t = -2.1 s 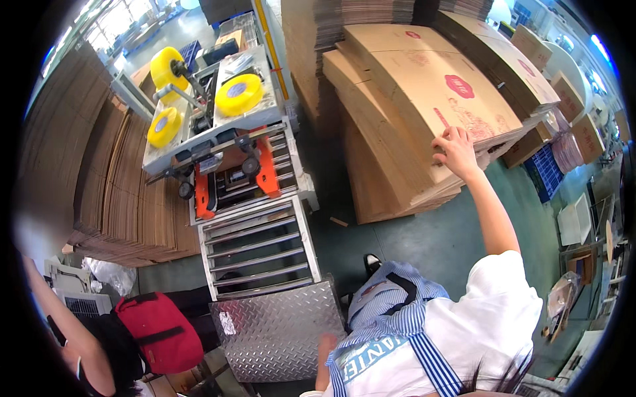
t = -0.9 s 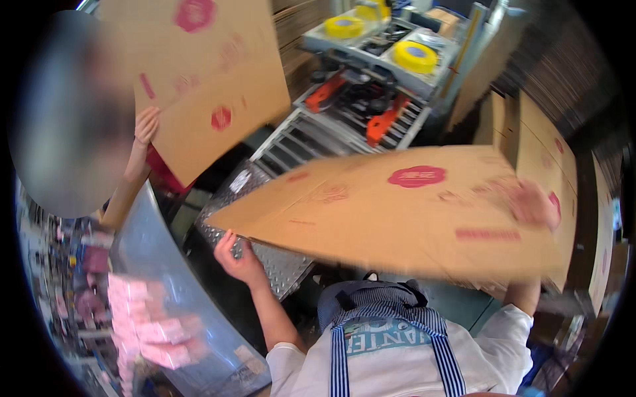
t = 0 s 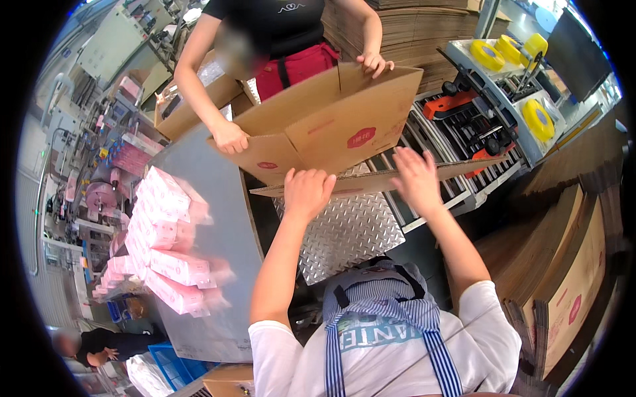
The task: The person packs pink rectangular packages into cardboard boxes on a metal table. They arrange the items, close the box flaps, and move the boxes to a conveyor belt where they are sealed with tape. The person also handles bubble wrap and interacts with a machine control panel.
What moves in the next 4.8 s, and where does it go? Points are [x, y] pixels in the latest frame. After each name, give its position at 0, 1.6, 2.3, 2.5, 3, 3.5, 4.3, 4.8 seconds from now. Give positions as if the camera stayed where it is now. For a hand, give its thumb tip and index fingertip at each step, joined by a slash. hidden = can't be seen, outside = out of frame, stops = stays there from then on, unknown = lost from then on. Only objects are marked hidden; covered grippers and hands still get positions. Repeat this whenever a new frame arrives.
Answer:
brown cardboard box: [378, 182] [373, 202] [405, 179] [398, 181] [380, 199] [323, 234] [199, 271] [199, 271]
pink tissue package: hidden hidden hidden hidden hidden hidden [146, 296] [179, 303]
pink tissue package: hidden hidden hidden hidden hidden hidden [195, 238] [214, 264]
left hand: [329, 180]/[320, 181] [344, 251]/[339, 235] [317, 235]/[329, 233] [296, 242]/[299, 242] [312, 264]/[310, 264] [287, 264]/[282, 262] [169, 295]/[150, 284] [201, 294]/[182, 299]
right hand: [402, 179]/[404, 156] [398, 204]/[398, 196] [475, 166]/[470, 175] [410, 219]/[408, 221] [445, 185]/[447, 168] [417, 193]/[420, 183] [214, 267]/[199, 250] [219, 266]/[210, 249]

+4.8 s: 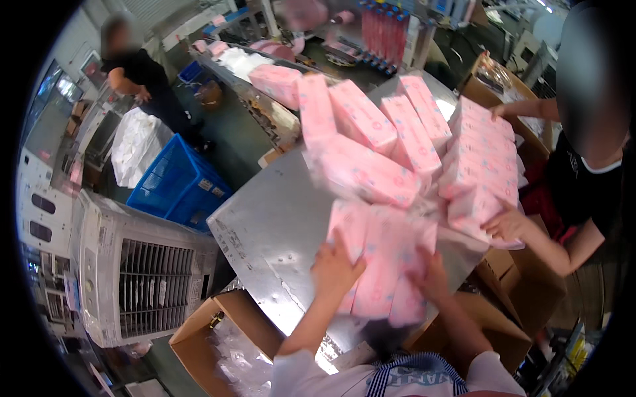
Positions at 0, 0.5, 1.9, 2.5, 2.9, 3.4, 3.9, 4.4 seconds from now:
pink tissue package: [345, 253] [285, 312] [276, 306] [276, 306] [281, 313] [289, 303] [310, 309] [423, 343]
pink tissue package: [378, 261] [321, 295] [321, 295] [321, 295] [321, 295] [321, 295] [334, 299] [448, 352]
pink tissue package: [412, 268] [358, 284] [358, 284] [358, 284] [358, 284] [358, 284] [375, 297] [477, 360]
pink tissue package: hidden [399, 225] [399, 225] [399, 225] [399, 225] [398, 262] [407, 285] [495, 366]
pink tissue package: [366, 171] [372, 179] [441, 226] [439, 222] [432, 233] [432, 246] [448, 279] [519, 374]
pink package with orange tape: [278, 84] [278, 84] [336, 153] [152, 174] hidden hidden hidden hidden
left hand: [361, 263]/[330, 231] [303, 244]/[284, 216] [312, 155]/[310, 154] [137, 216]/[152, 213] [285, 308]/[279, 300] [285, 303]/[278, 293] [280, 290]/[297, 290] [436, 308]/[433, 311]
right hand: [410, 272]/[421, 248] [396, 213]/[401, 170] [435, 267]/[449, 234] [442, 263]/[453, 230] [435, 270]/[450, 231] [430, 261]/[428, 247] [452, 279]/[438, 277] [520, 341]/[511, 344]

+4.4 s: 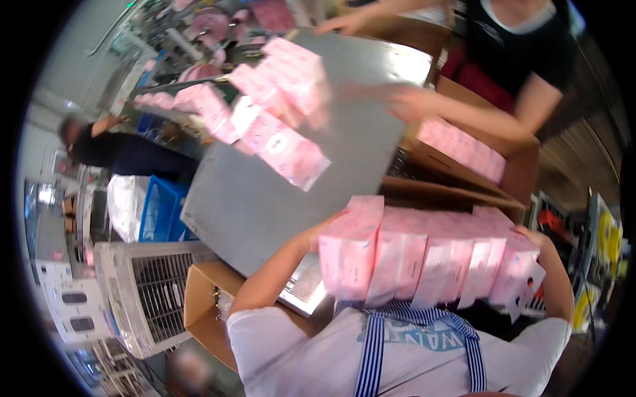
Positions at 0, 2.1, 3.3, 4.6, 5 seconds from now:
pink tissue package: [348, 250] [390, 233] stops
pink tissue package: [397, 256] [410, 236] stops
pink tissue package: [442, 258] [430, 239] stops
pink tissue package: [480, 260] [450, 239] stops
pink tissue package: [514, 263] [468, 240] stops
small clear plastic piece: hidden [285, 327] [419, 243] hidden hidden
left hand: [344, 211]/[355, 217] [289, 320]/[283, 320] [415, 243]/[412, 240] [225, 347]/[223, 347] [248, 321]/[238, 319]
right hand: [508, 223]/[500, 230] [409, 250]/[411, 249] [435, 237]/[433, 229] [451, 254]/[453, 245] [437, 232]/[439, 231]

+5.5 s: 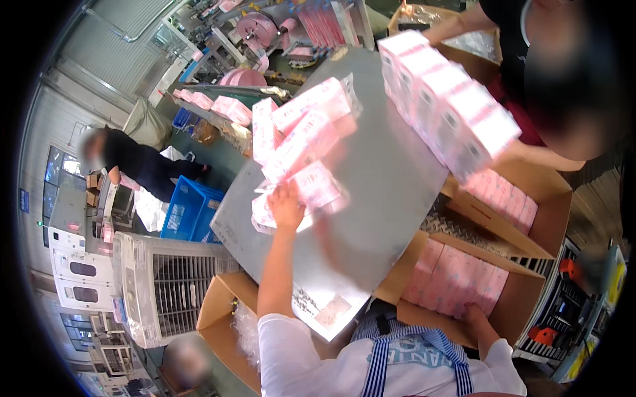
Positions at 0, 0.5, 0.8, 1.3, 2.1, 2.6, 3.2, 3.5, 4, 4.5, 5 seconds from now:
pink tissue package: [296, 196] [325, 170] [366, 190] [429, 236] [424, 277] stops
pink tissue package: [300, 147] [294, 154] [330, 196] [381, 238] [449, 282] [446, 287] stops
pink tissue package: [265, 131] [265, 131] [265, 131] [265, 131] [265, 131] [265, 131] [351, 194] [343, 218] [468, 279] [490, 313] [503, 318]
pink tissue package: [313, 104] [313, 104] [313, 104] [313, 104] [313, 104] [356, 117] [395, 180] [393, 211] [502, 286] [500, 314] [490, 306]
pink tissue package: hidden [250, 116] [250, 116] [250, 116] [250, 116] [294, 136] [329, 194] [311, 218] [428, 271] [480, 312] [494, 315]
left hand: [303, 206]/[293, 182] [319, 166]/[297, 146] [325, 200]/[329, 200] [381, 288]/[378, 259] [384, 230]/[380, 214] [321, 150]/[302, 134] [313, 183]/[321, 184] [306, 223]/[312, 213] [394, 296]/[403, 273] [468, 304]/[459, 284] [444, 310]/[444, 303]
right hand: [463, 312]/[466, 307] [423, 268]/[423, 265] [377, 188]/[378, 182] [426, 280]/[437, 249] [448, 283]/[466, 271] [377, 153]/[382, 131] [394, 172]/[402, 167] [386, 228]/[404, 191] [488, 321]/[493, 296] [486, 307]/[508, 295] [487, 311]/[491, 306]

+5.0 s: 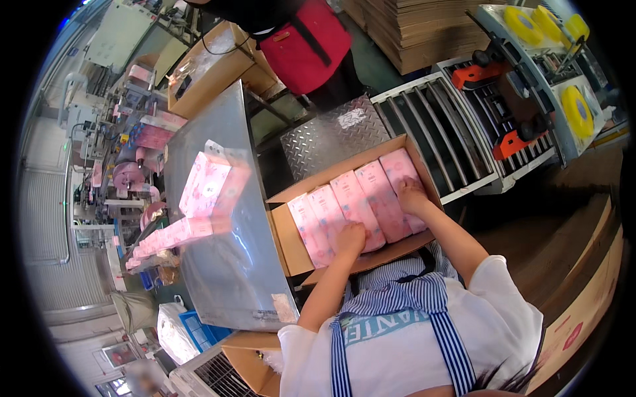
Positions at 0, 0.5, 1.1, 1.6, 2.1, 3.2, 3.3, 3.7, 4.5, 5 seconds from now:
brown cardboard box: [355, 210] [358, 207] [379, 195] [386, 194] [379, 196] [448, 122] [456, 113] [476, 104] [516, 89] [516, 89]
pink tissue package: [357, 210] [340, 195] [340, 195] [340, 195] [340, 195] hidden hidden hidden hidden hidden
pink tissue package: hidden [207, 234] [207, 234] [216, 239] [227, 290] hidden hidden hidden hidden hidden
left hand: [364, 234]/[359, 230] [304, 234]/[298, 226] [364, 221]/[357, 210] [237, 243]/[224, 236] [350, 224]/[325, 223] [393, 151]/[374, 144] [404, 134]/[380, 124] [439, 117]/[417, 109] [599, 154]/[591, 144] [485, 384]/[491, 369]
right hand: [400, 197]/[402, 189] [452, 170]/[454, 161] [431, 226]/[424, 195] [416, 199]/[418, 172] [402, 185]/[398, 165] [471, 87]/[476, 84] [476, 85]/[480, 77] [466, 127]/[474, 110] [484, 138]/[487, 126] [449, 253]/[452, 249]

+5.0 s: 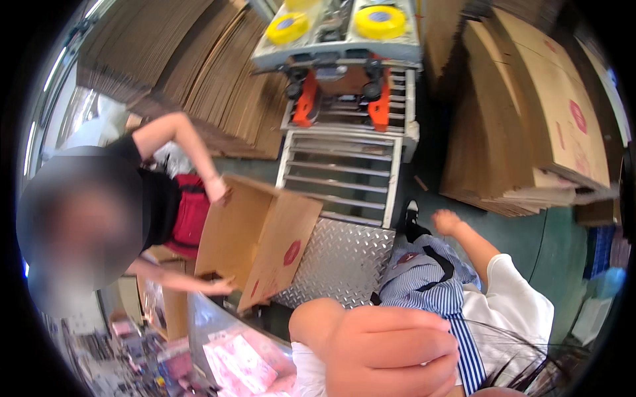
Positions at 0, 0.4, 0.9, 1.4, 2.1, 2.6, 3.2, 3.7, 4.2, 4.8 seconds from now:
brown cardboard box: [552, 99] hidden hidden hidden [331, 345] [307, 355] [299, 339] [291, 319] [321, 295] [327, 282]
left hand: [459, 386]/[454, 372] [473, 291]/[485, 278] [449, 276]/[448, 258] [451, 269]/[428, 242] [322, 330]/[318, 333] [283, 334]/[285, 338] [324, 318]/[322, 311] [351, 315]/[336, 310] [307, 350]/[303, 350] [302, 355]/[308, 343]
right hand: [438, 226]/[437, 220] [550, 166]/[548, 144] [570, 176]/[570, 170] unknown

